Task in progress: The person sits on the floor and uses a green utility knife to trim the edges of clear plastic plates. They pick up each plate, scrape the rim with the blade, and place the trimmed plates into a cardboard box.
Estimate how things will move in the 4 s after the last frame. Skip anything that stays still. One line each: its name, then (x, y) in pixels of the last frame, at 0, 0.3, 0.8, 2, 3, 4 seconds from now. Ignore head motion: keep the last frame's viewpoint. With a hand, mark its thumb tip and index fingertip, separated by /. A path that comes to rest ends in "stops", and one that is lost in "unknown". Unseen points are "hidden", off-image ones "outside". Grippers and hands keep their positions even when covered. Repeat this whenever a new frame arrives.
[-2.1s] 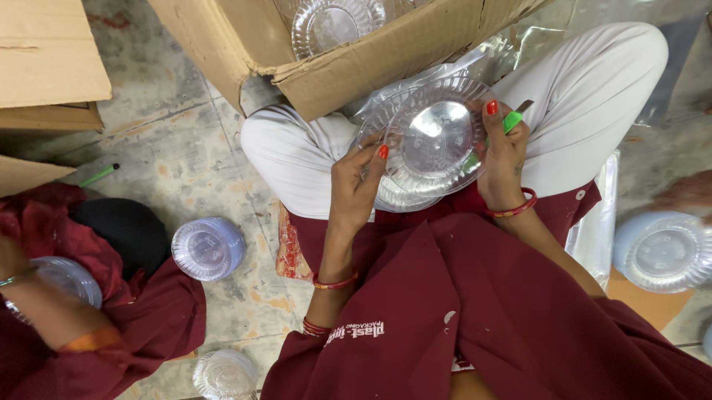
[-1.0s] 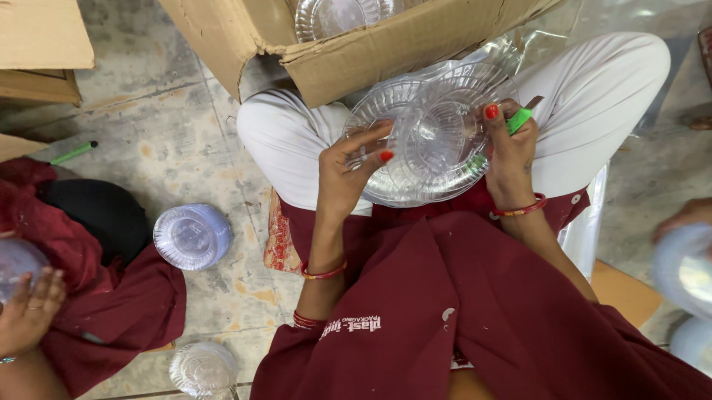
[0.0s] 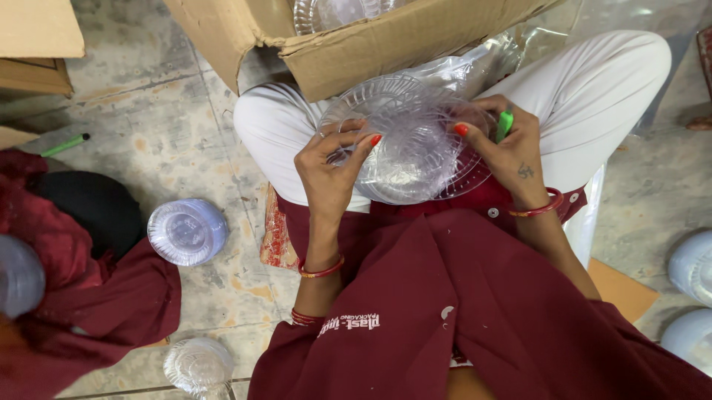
green utility knife: (505, 122) (523, 118) hidden (439, 125) (440, 144) (444, 112)
clear plastic plate: (384, 131) (359, 117) (371, 134) hidden hidden hidden
stack of clear plastic plates: (400, 164) (400, 164) (400, 164) (403, 158) (400, 165) (395, 149)
left hand: (373, 140)/(366, 133) (346, 129)/(340, 121) (327, 135)/(309, 104) (379, 175)/(342, 133) (380, 186)/(364, 155) (385, 176)/(357, 145)
right hand: (461, 125)/(465, 112) (481, 119)/(478, 115) outside (415, 145)/(421, 108) (424, 165)/(409, 129) (421, 136)/(425, 107)

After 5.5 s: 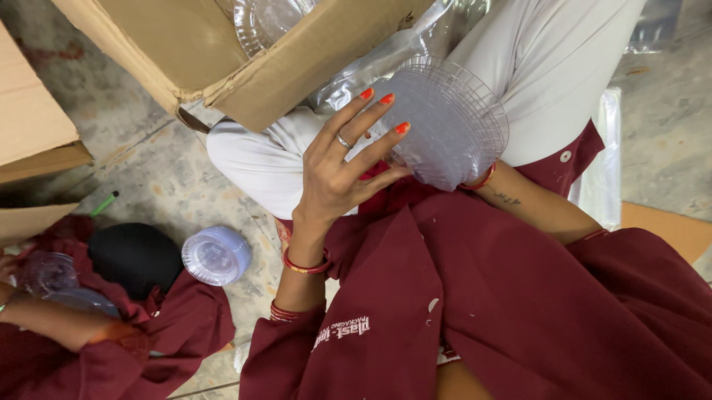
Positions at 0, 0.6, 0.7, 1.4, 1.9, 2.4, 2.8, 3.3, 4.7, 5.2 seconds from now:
stack of clear plastic plates: (438, 124) (435, 116) (435, 115) (431, 111) (427, 114) (429, 116) (442, 124) (449, 133) (445, 148) (445, 146)
left hand: (410, 169)/(402, 131) (407, 161)/(387, 127) (406, 158)/(382, 126) (402, 159)/(372, 133) (397, 163)/(381, 117) (398, 167)/(390, 126) (410, 171)/(406, 156) (415, 174)/(407, 163) (412, 180)/(402, 175) (416, 182)/(413, 169)

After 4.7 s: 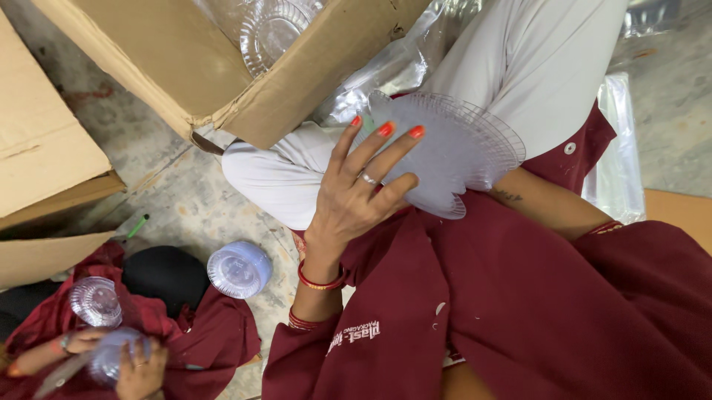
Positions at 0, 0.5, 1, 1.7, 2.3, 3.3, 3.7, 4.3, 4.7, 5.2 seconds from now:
left hand: (415, 183)/(404, 179) (419, 184)/(414, 171) (425, 191)/(421, 140) (410, 177)/(400, 172) (414, 190)/(411, 171) (419, 203)/(425, 161) (420, 201)/(422, 165) (430, 204)/(428, 147) (430, 204)/(428, 141) (428, 207)/(426, 151)

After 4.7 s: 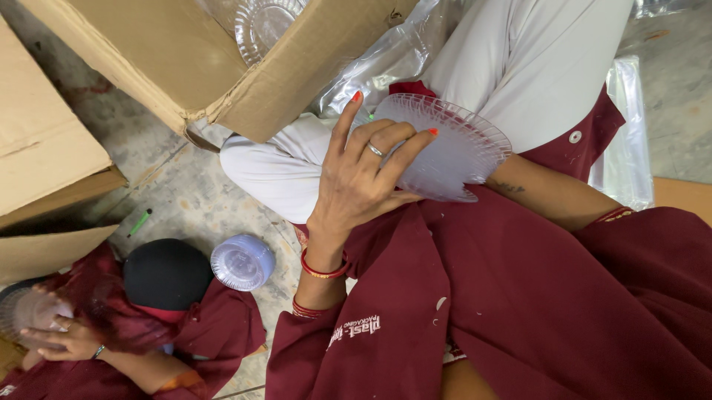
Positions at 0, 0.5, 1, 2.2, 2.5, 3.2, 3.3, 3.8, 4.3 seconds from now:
green utility knife: hidden hidden hidden hidden hidden (379, 114) (390, 137) (417, 159) (602, 202)
stack of clear plastic plates: (438, 146) (440, 150) (438, 150) (427, 151) (396, 154) (353, 161) (351, 164) (361, 166) (670, 126)
single transparent plate: hidden hidden hidden hidden hidden hidden hidden (280, 173) (303, 104)
left hand: (431, 196)/(428, 131) (429, 199)/(427, 141) (436, 198)/(426, 139) (410, 191)/(430, 125) (424, 211)/(386, 127) (324, 166)/(330, 151) (300, 164)/(312, 155) (265, 192)/(276, 178) (289, 112)/(306, 101)

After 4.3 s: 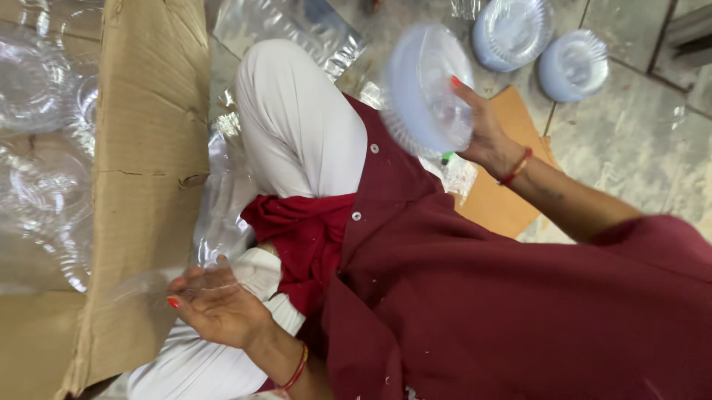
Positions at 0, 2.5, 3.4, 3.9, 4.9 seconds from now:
green utility knife: (446, 158) hidden outside outside outside
left hand: (169, 302)/(180, 279) outside outside outside outside

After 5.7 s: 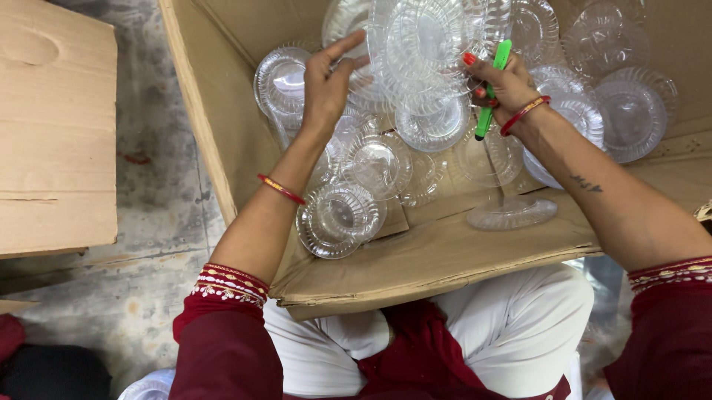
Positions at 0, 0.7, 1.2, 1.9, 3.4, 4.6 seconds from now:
green utility knife: (494, 83) (492, 87) (486, 97) (504, 81) (508, 77) (515, 71)
loose bunch of clear plastic plates: (417, 47) (414, 44) (412, 62) (420, 59) (423, 87) (421, 74)
left hand: (348, 53)/(357, 29) (350, 37)/(361, 39) (358, 44)/(359, 66) (365, 46)/(376, 39) (355, 46)/(352, 16) (362, 57)/(393, 77)
right hand: (469, 66)/(484, 66) (465, 68)/(471, 60) (447, 79)/(469, 71) (475, 62)/(477, 63) (472, 54)/(477, 53) (474, 50)/(485, 47)

